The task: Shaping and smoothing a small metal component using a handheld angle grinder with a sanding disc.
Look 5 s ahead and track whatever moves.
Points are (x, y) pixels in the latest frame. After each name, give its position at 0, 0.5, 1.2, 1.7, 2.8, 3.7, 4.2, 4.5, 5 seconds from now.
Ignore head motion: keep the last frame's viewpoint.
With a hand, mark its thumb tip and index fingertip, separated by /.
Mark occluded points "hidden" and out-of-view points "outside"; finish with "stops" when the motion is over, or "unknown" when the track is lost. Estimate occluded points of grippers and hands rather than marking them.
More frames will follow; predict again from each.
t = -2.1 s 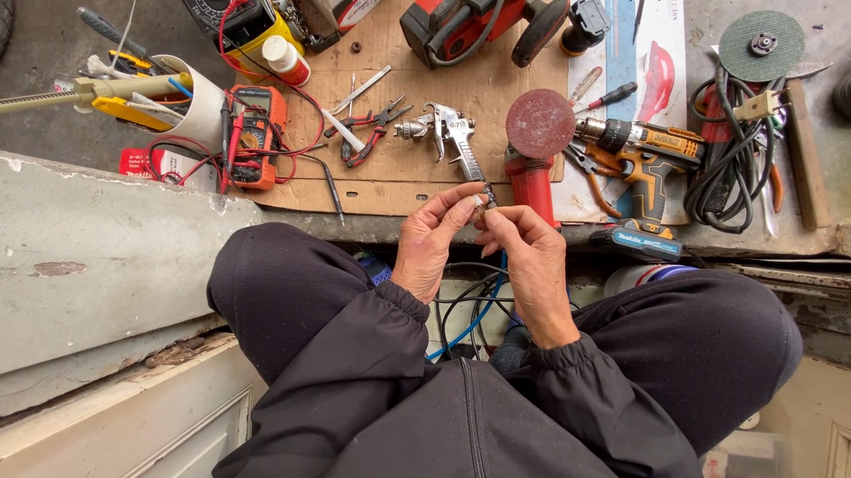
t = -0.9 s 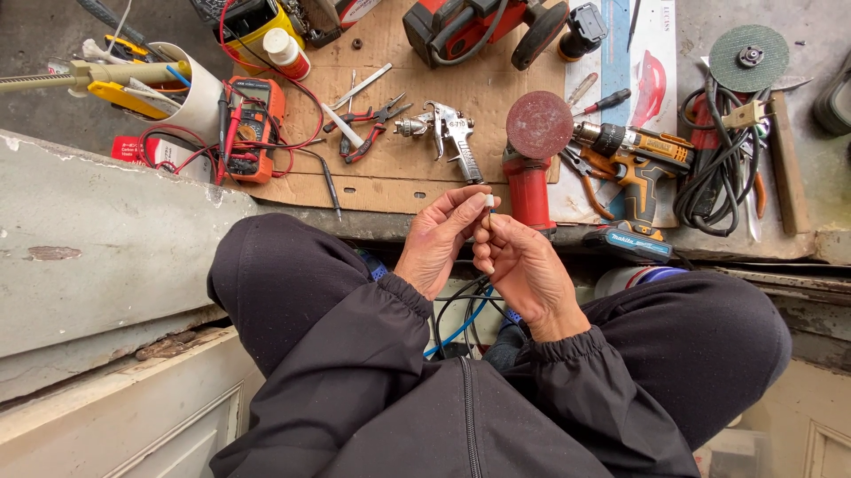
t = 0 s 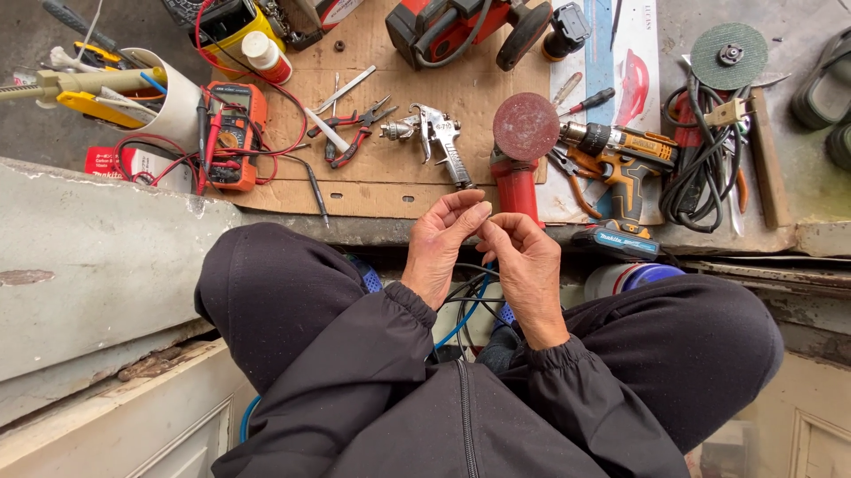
small white-tipped metal component: (485, 218) (573, 205) (569, 202) hidden hidden hidden hidden hidden hidden
red angle grinder with sanding disc: (517, 179) (517, 179) (508, 185) (510, 188) (513, 175) (509, 168) stops
left hand: (481, 207)/(477, 194) (510, 262)/(503, 255) (538, 264)/(519, 261) (530, 269)/(520, 265) (521, 287)/(515, 262) (523, 273)/(515, 266) (521, 291)/(503, 265) (512, 287)/(498, 262) (477, 228)/(480, 220)
right hand: (487, 223)/(487, 223) (570, 213)/(566, 210) (570, 210)/(563, 202) (543, 214)/(545, 216) (545, 187)/(545, 188) stops

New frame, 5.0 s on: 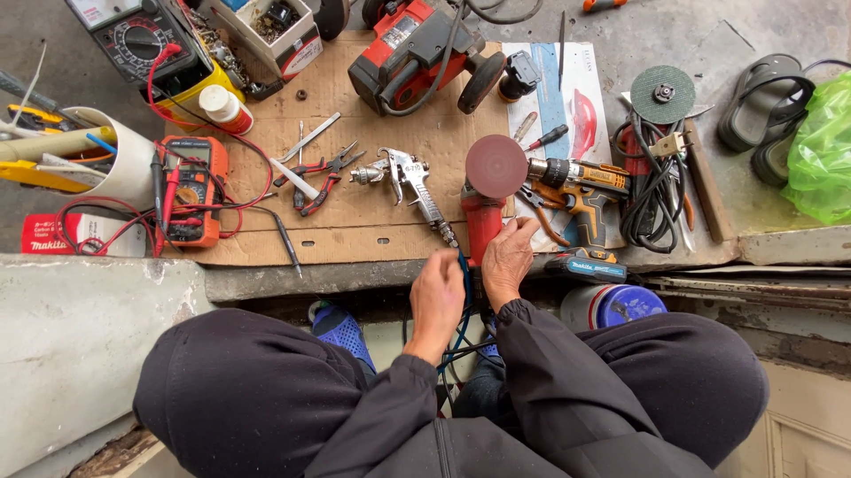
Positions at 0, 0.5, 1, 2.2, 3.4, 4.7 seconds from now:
small white-tipped metal component: hidden hidden (554, 220) (519, 171) (513, 176) (513, 176)
left hand: (457, 268)/(457, 257) (498, 238)/(468, 225) stops
right hand: (514, 223)/(515, 224) (524, 230)/(523, 232) (553, 232)/(550, 224) (528, 184)/(527, 183) stops

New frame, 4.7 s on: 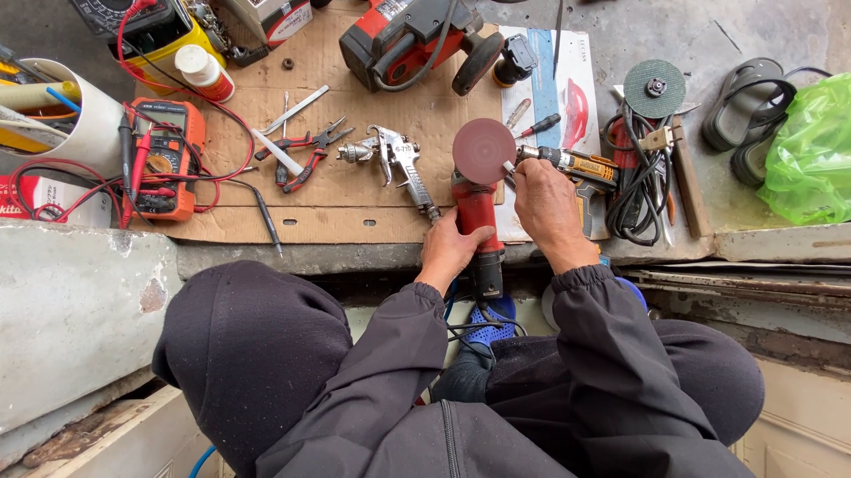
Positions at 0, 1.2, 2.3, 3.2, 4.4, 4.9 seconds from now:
small white-tipped metal component: (509, 167) (533, 163) (524, 167) (508, 171) stops
right hand: (517, 177)/(518, 177) (532, 180)/(533, 170) (527, 175)/(534, 170) (517, 177)/(516, 176) (516, 180)/(511, 184) (515, 180)/(509, 187)

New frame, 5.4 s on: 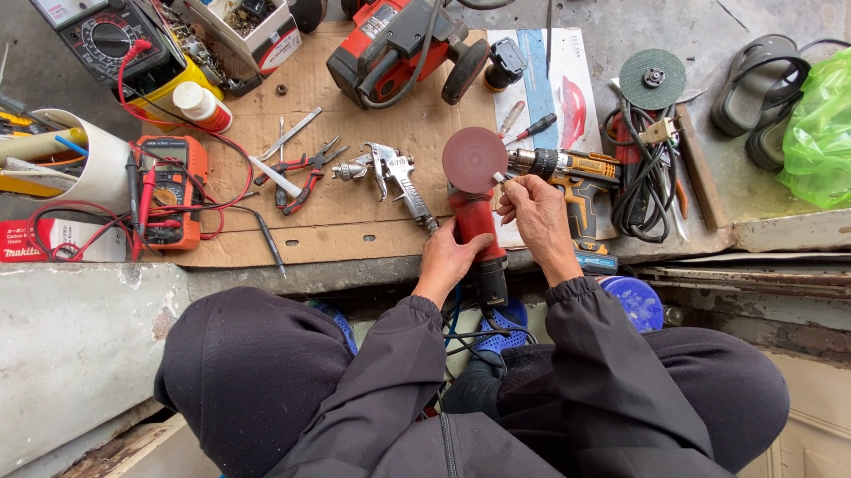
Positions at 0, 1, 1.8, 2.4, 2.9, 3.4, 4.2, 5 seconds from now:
small white-tipped metal component: (500, 178) (499, 177) (529, 177) (513, 170) (521, 172) (520, 169) (507, 164) (500, 167)
right hand: (508, 184)/(502, 190) (506, 184)/(498, 194) (531, 185)/(533, 183) (517, 179)/(523, 173) (524, 182)/(525, 183) (525, 180)/(529, 178) (514, 173)/(518, 165) (511, 173)/(511, 172)

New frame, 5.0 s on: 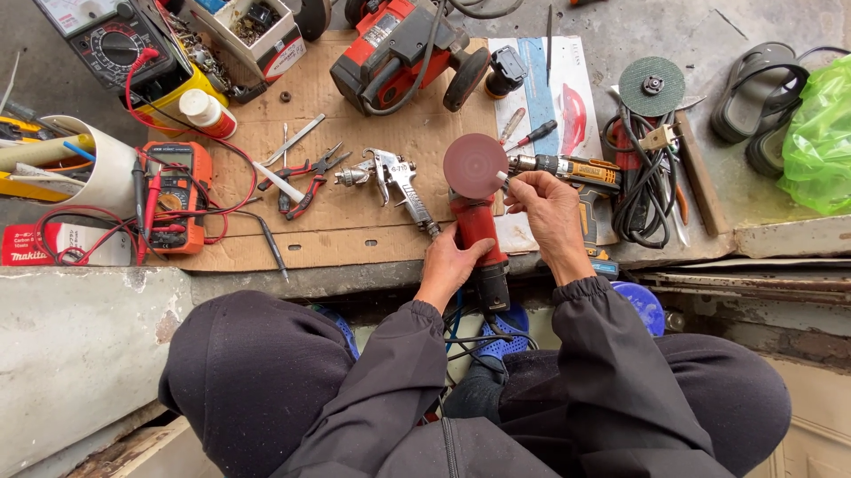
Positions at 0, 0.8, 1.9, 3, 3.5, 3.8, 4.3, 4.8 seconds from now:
small white-tipped metal component: (503, 177) (502, 179) (502, 180) (501, 181) (501, 182) (501, 182) (559, 183) (630, 170)
right hand: (513, 183)/(513, 182) (512, 184)/(511, 185) (511, 186)/(508, 190) (511, 186)/(505, 193) (509, 187)/(503, 196) (507, 188)/(502, 198) (575, 180)/(573, 182) (636, 181)/(641, 171)

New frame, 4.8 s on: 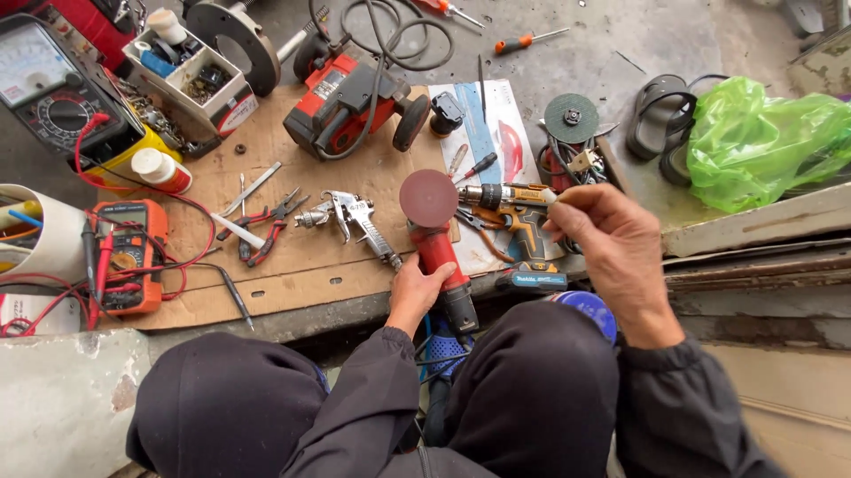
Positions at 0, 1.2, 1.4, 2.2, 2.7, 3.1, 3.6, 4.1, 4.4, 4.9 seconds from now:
small white-tipped metal component: (549, 198) (478, 219) (478, 213) (457, 204) (454, 207) stops
right hand: (555, 207)/(558, 198) (473, 226)/(480, 221) (474, 223)/(481, 216) (464, 210)/(465, 206) (462, 213)/(463, 210) stops

